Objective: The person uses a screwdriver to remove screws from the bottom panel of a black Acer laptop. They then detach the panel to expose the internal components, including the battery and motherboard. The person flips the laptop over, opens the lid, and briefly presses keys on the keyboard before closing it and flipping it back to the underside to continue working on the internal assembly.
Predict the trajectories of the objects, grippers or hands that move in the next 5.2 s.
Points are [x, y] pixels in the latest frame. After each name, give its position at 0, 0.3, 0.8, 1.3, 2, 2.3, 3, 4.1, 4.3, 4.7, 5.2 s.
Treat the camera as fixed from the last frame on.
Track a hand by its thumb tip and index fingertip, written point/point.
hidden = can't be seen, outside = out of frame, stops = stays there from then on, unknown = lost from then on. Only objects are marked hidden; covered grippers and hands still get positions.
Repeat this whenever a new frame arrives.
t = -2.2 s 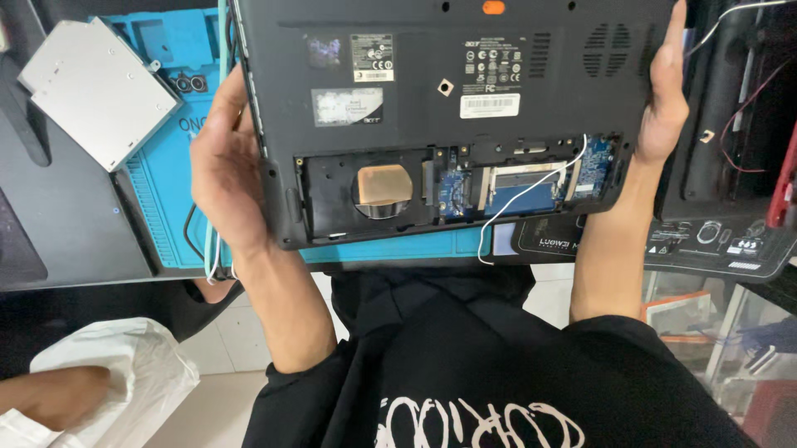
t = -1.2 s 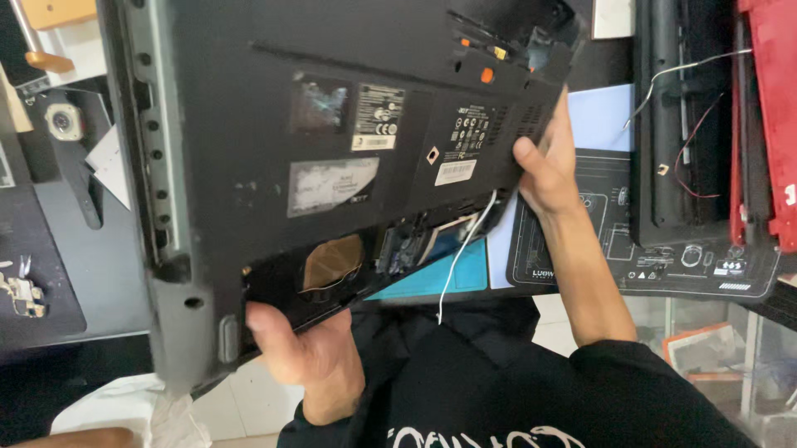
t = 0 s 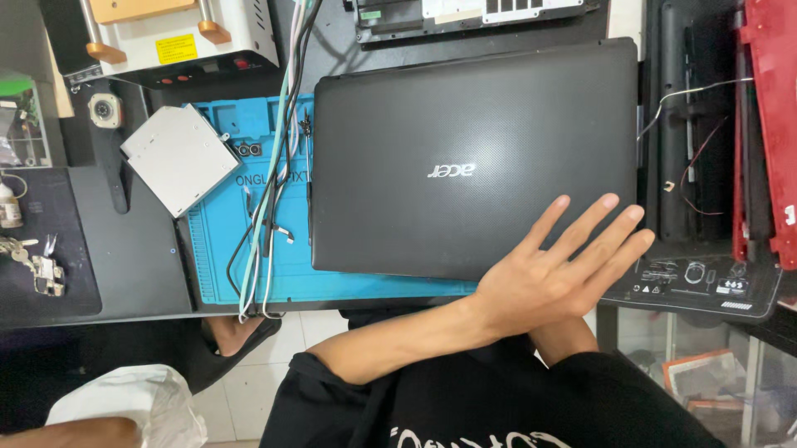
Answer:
black Acer laptop: [473, 162] [478, 153] [471, 145] [471, 150] [466, 152] [469, 152] [490, 164] [460, 130] [463, 125] [462, 114] [455, 104]
grey palmrest panel with keyboard: hidden hidden hidden hidden hidden hidden [479, 216] [459, 164] [459, 164] [457, 165] [450, 162]
left hand: [611, 269]/[648, 234] [598, 260]/[633, 229] [474, 243]/[507, 206] [447, 265]/[459, 221] [439, 253]/[451, 230] [437, 257]/[450, 232] [466, 179]/[449, 158] unknown
right hand: [573, 161]/[556, 142] [592, 165]/[574, 145] [586, 153]/[578, 123] [562, 153]/[582, 142] [493, 280]/[501, 269] [473, 289]/[460, 270] [485, 253]/[466, 226] [463, 257]/[464, 217] [524, 179]/[550, 135] [609, 27]/[605, 17] [592, 34]/[587, 19]

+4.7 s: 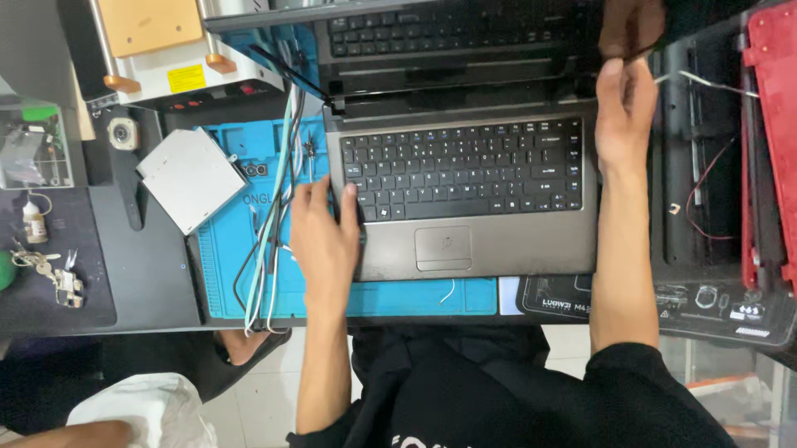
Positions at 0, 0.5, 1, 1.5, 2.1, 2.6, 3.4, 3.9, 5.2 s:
black Acer laptop: [463, 143] [454, 140] [452, 140] [458, 137] [457, 120] [451, 114] stops
grey palmrest panel with keyboard: [463, 189] [457, 186] [460, 193] [477, 200] [399, 252] [397, 251] [382, 254] [426, 238] [458, 213]
left hand: [351, 182]/[326, 170] [365, 180]/[321, 186] [340, 184]/[338, 176] [335, 195]/[341, 188] [273, 263]/[272, 240] [257, 270]/[259, 247] [481, 231]/[452, 166] [284, 228]/[253, 203] [343, 215]/[316, 187]
right hand: [610, 54]/[607, 43] [594, 61]/[590, 45] [600, 57]/[596, 44] [632, 70]/[607, 32] [685, 63]/[695, 11] [531, 237]/[519, 214] [483, 243]/[476, 242] [567, 223]/[540, 219] [554, 196]/[572, 180]

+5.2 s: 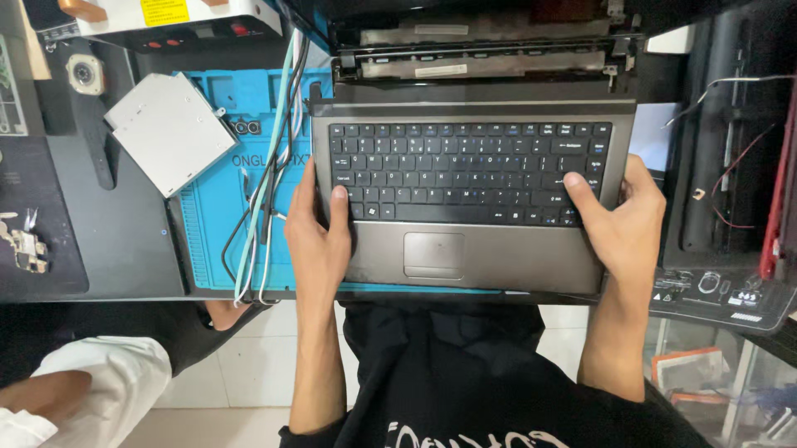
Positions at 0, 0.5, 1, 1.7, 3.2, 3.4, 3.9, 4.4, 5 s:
grey palmrest panel with keyboard: [467, 189] [468, 177] [473, 176] [468, 179] [466, 174] [467, 174] [466, 174] [466, 176] [466, 169]
black plastic spudger: hidden hidden hidden hidden hidden hidden [258, 217] [248, 214] [316, 165]
left hand: [339, 184]/[308, 149] [336, 179]/[314, 150] [347, 181]/[313, 149] [354, 195]/[323, 153] [229, 235]/[228, 226] [250, 238]/[242, 232] [259, 227]/[248, 228] [283, 204]/[273, 199] [329, 152]/[324, 145]
right hand: [573, 177]/[593, 161] [576, 168]/[611, 138] [586, 171]/[618, 140] [574, 190]/[616, 151] [465, 123]/[450, 74] [464, 121]/[452, 76] [461, 117]/[457, 80] [460, 124]/[457, 79] [407, 131]/[396, 87]

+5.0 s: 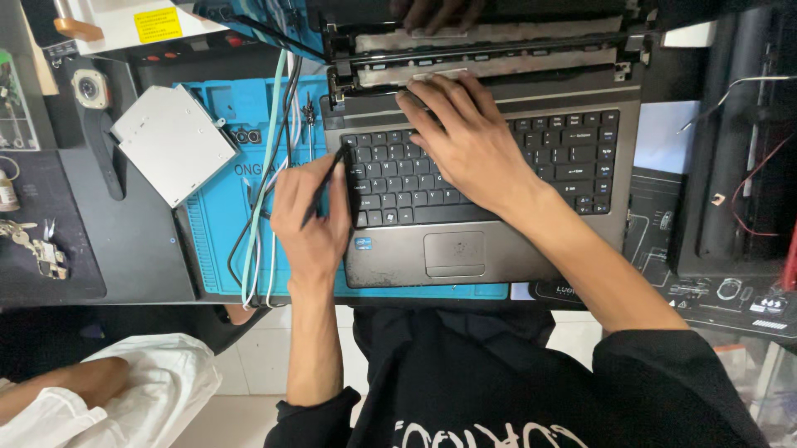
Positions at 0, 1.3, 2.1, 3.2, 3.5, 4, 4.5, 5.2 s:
black plastic spudger: [324, 183] [337, 181] [334, 187] [357, 179] [372, 180] [371, 181] [388, 184] [354, 155]
left hand: [337, 169]/[331, 162] [341, 173]/[343, 151] [341, 164]/[342, 168] [368, 172]/[373, 151] [379, 177]/[386, 151] [379, 176]/[388, 150] [384, 178]/[398, 148] [381, 154]/[383, 131]
right hand: [417, 142]/[405, 98] [399, 135]/[394, 77] [397, 135]/[392, 79] [437, 128]/[412, 85] [440, 128]/[409, 90] [431, 133]/[414, 90] [434, 135]/[415, 83] [432, 145]/[418, 112]

